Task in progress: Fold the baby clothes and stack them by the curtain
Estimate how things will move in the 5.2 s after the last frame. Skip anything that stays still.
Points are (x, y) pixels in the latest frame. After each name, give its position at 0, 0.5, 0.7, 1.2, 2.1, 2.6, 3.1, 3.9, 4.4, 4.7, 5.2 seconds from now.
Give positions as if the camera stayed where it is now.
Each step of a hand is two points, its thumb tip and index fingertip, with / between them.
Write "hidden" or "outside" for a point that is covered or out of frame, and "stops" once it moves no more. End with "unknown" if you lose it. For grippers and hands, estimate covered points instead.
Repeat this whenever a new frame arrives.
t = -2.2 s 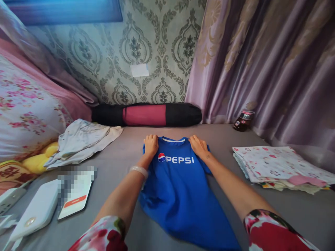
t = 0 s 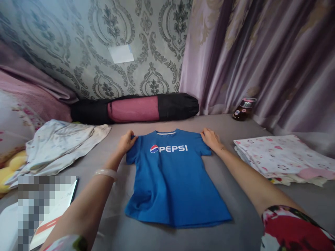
blue Pepsi T-shirt: (172, 172) (173, 171) (171, 171) (172, 175) (171, 178) (171, 174) (172, 175) (175, 178) (173, 177) stops
right hand: (202, 133)/(202, 133) (204, 134)/(205, 133) (207, 139)/(209, 136) (218, 188)/(229, 202) (218, 201)/(232, 212) (217, 202)/(231, 215) (226, 209)/(224, 206) (229, 213)/(228, 220) (217, 206)/(225, 212) (228, 207)/(226, 207) (232, 219)/(219, 217)

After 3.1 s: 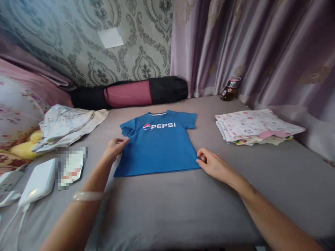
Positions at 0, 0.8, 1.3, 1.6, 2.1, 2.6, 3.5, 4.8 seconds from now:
left hand: (131, 141)/(126, 144) (126, 174)/(126, 162) (128, 166)/(125, 163) (119, 168)/(120, 164) (114, 174)/(119, 168) (117, 172)/(121, 172) (145, 135)/(143, 130) (170, 138)/(162, 129)
right hand: (199, 161)/(198, 159) (199, 161)/(198, 166) (192, 160)/(198, 163) (201, 159)/(199, 159) (201, 165)/(192, 165) (195, 162)/(192, 167) (174, 135)/(178, 128) (169, 110)/(169, 112)

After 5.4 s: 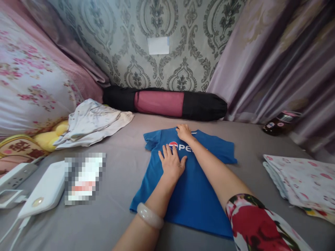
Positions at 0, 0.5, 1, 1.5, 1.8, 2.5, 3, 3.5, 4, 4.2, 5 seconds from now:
blue Pepsi T-shirt: (186, 173) (185, 174) (182, 170) (186, 172) (186, 172) (186, 173) (188, 175) (192, 176) (188, 175) stops
left hand: (185, 157)/(173, 146) (185, 155)/(168, 144) (184, 156)/(167, 145) (177, 153)/(167, 145) (177, 152)/(166, 146) (243, 165)/(231, 155) (230, 153)/(231, 154) (220, 139)/(220, 141) (200, 141)/(196, 139) (202, 145)/(194, 135) (195, 143)/(198, 134)
right hand: (178, 129)/(176, 128) (177, 128)/(175, 127) (184, 141)/(187, 135) (200, 182)/(199, 166) (215, 220)/(204, 195) (250, 236)/(234, 236) (235, 209)/(239, 219) (240, 218)/(241, 221) (228, 226)/(222, 221) (222, 229)/(217, 226) (223, 222)/(214, 198)

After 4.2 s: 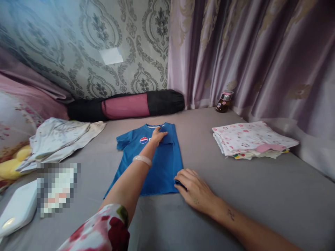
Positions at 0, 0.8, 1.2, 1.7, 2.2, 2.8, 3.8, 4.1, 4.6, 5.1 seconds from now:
left hand: (168, 132)/(162, 127) (162, 133)/(164, 125) (179, 135)/(175, 130) (179, 129)/(175, 124) (179, 132)/(177, 129) (183, 143)/(179, 135) (165, 132)/(159, 134) (165, 134)/(164, 132) (166, 135)/(168, 133) (166, 136)/(169, 134)
right hand: (176, 185)/(175, 185) (179, 181)/(174, 168) (178, 181)/(174, 168) (178, 182)/(174, 168) (176, 184)/(172, 167) (174, 187)/(171, 170) (176, 186)/(169, 181) stops

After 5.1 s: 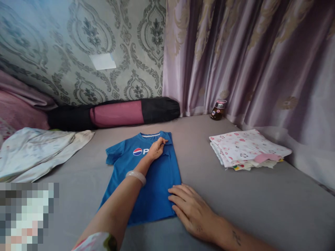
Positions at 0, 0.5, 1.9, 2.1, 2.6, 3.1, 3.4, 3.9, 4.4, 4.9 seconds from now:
left hand: (162, 146)/(166, 144) (162, 147)/(165, 142) (132, 186)/(130, 172) (132, 184)/(127, 171) (129, 185)/(123, 174) (120, 185)/(119, 174) (114, 187)/(110, 185) (112, 181)/(110, 186) (113, 179)/(112, 180) (112, 182)/(113, 183)
right hand: (176, 208)/(167, 201) (167, 141)/(162, 140) (160, 140)/(164, 136) (159, 144)/(164, 137) (161, 153)/(167, 144) (162, 174)/(166, 159) (166, 210)/(166, 186) (128, 185)/(132, 192) (113, 149)/(116, 153) (105, 155)/(109, 149)

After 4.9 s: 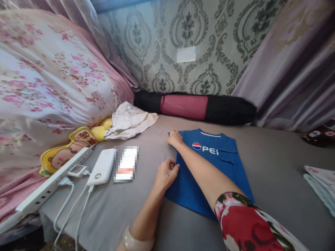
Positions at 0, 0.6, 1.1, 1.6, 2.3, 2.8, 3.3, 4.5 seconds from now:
blue Pepsi T-shirt: (204, 169) (208, 173) (213, 174) stops
left hand: (178, 165)/(176, 166) (181, 168)/(179, 165) (194, 170)/(192, 170) (191, 170)/(189, 170) (195, 182)/(195, 172) (203, 188)/(198, 167) (203, 191)/(201, 172) (183, 164)/(186, 159)
right hand: (168, 139)/(171, 135) (186, 131)/(186, 131) (199, 134)/(198, 137) (202, 144)/(201, 132) (206, 141)/(204, 138) (186, 137)/(186, 134) (192, 130)/(190, 130) (187, 142)/(189, 136)

